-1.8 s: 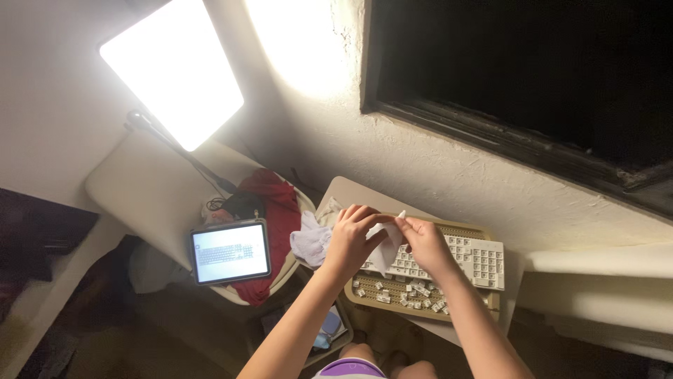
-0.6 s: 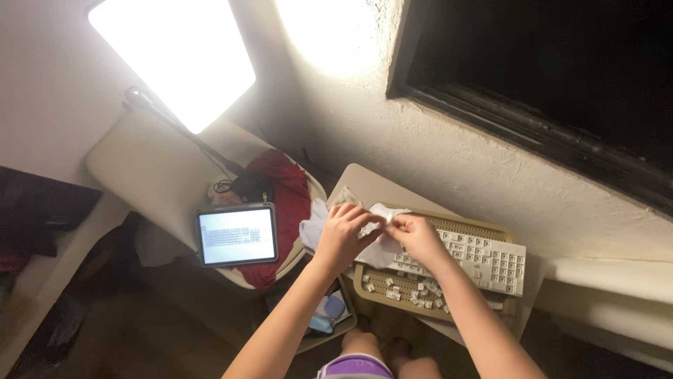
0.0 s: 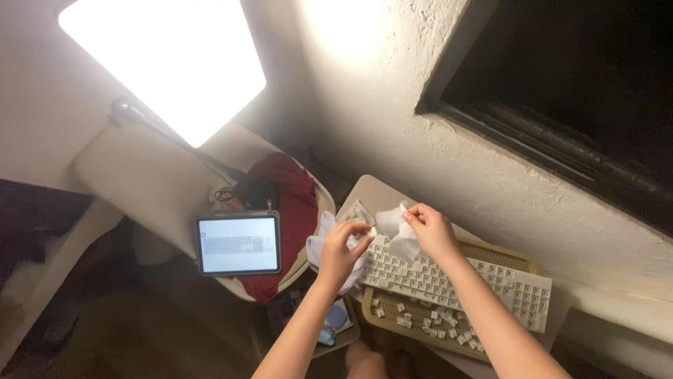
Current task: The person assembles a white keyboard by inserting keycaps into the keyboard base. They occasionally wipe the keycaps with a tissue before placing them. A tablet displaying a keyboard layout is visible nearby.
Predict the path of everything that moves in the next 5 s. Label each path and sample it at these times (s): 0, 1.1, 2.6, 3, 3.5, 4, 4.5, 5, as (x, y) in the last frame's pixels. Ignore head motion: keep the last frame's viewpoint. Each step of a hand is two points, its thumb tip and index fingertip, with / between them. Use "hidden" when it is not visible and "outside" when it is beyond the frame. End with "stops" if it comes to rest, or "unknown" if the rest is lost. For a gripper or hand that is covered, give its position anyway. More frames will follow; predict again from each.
white tissue: (399, 231) (391, 201) stops
pale lavender cloth: (322, 247) (335, 240) (335, 238) (335, 238) (335, 238) (336, 239) (332, 232) (332, 232)
white keycap: (372, 232) (341, 245) (345, 250) hidden hidden hidden (354, 249) (377, 244)
left hand: (371, 241)/(367, 230) (339, 250)/(337, 243) (341, 252)/(337, 247) (341, 252)/(337, 245) (339, 253)/(336, 246) (341, 250)/(337, 243) (353, 255)/(350, 246) (379, 248)/(379, 241)
right hand: (404, 215)/(405, 217) (361, 244)/(351, 232) (354, 251)/(355, 249) (355, 251)/(355, 248) (353, 251)/(353, 245) (351, 246)/(357, 242) (374, 228)/(372, 219) (398, 259)/(400, 261)

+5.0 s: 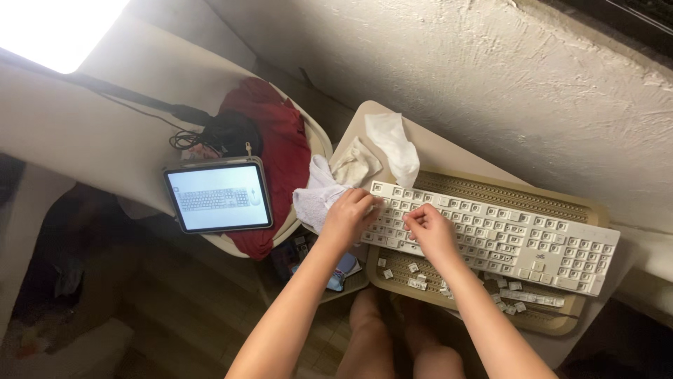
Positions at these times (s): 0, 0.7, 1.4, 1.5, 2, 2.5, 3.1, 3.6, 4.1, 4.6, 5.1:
white keycap: (375, 206) (388, 208) (389, 208) (389, 208) (387, 207) (386, 209) (384, 209) (381, 207) (383, 209) hidden hidden
left hand: (379, 211)/(378, 202) (380, 216)/(385, 204) (382, 214)/(386, 204) (382, 214)/(386, 204) (381, 213)/(386, 203) (384, 207)/(368, 181) (382, 207)/(368, 181) (380, 208)/(367, 182) (382, 208)/(366, 182) (380, 203)/(368, 179) (378, 191)/(358, 175)
right hand: (405, 217)/(408, 219) (394, 213)/(403, 229) (389, 211)/(394, 229) (389, 211)/(395, 229) (389, 211)/(393, 228) (388, 211)/(391, 227) (387, 210)/(388, 224) (384, 209)/(387, 223) (427, 224)/(421, 238) (454, 287)/(446, 298) (461, 291)/(456, 295)

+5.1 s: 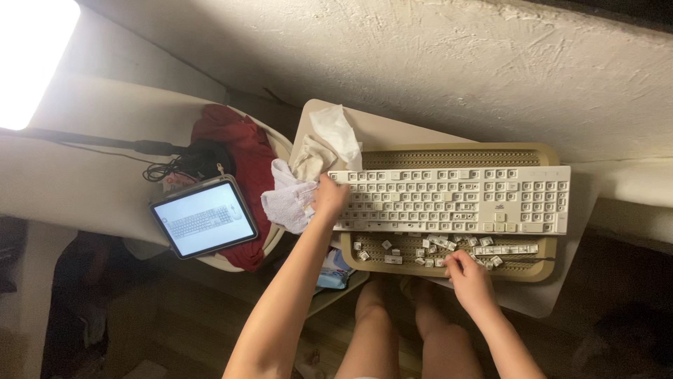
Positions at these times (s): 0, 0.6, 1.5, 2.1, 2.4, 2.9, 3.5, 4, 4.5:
white tissue: (336, 134) (336, 134) (336, 134) (312, 96) (359, 230) (346, 197) (329, 277) (361, 123) (347, 139)
white keycap: hidden (427, 241) (396, 231) (398, 215) (410, 223) (398, 214) (395, 219) (376, 208) (359, 188)
left hand: (348, 184)/(328, 174) (340, 197)/(331, 176) (335, 198)/(338, 181) (269, 126)/(275, 132) (326, 192)/(322, 184) (330, 231)/(328, 228) (342, 230)/(339, 225) (330, 134)/(337, 128) (319, 181)/(316, 172)
right hand: (447, 258)/(445, 264) (431, 246)/(430, 243) (397, 233)/(396, 229) (401, 223)/(400, 220) (408, 229)/(408, 225) (398, 222)/(397, 218) (396, 229)/(395, 224) (379, 215)/(379, 210) (366, 199)/(361, 190)

